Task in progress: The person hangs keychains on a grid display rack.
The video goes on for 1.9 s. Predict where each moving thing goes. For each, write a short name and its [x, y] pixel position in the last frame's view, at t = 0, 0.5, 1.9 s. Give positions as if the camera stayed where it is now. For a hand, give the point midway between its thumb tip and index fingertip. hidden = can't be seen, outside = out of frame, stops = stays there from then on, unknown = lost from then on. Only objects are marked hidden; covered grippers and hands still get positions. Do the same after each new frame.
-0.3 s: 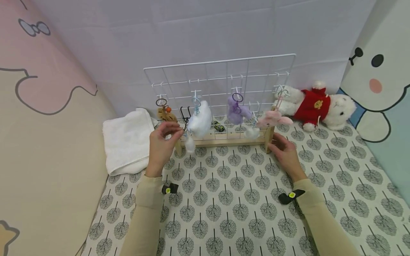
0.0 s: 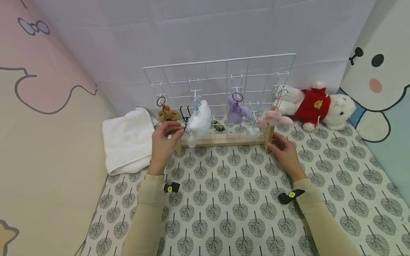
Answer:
left hand: [180, 128] [182, 128] [179, 144]

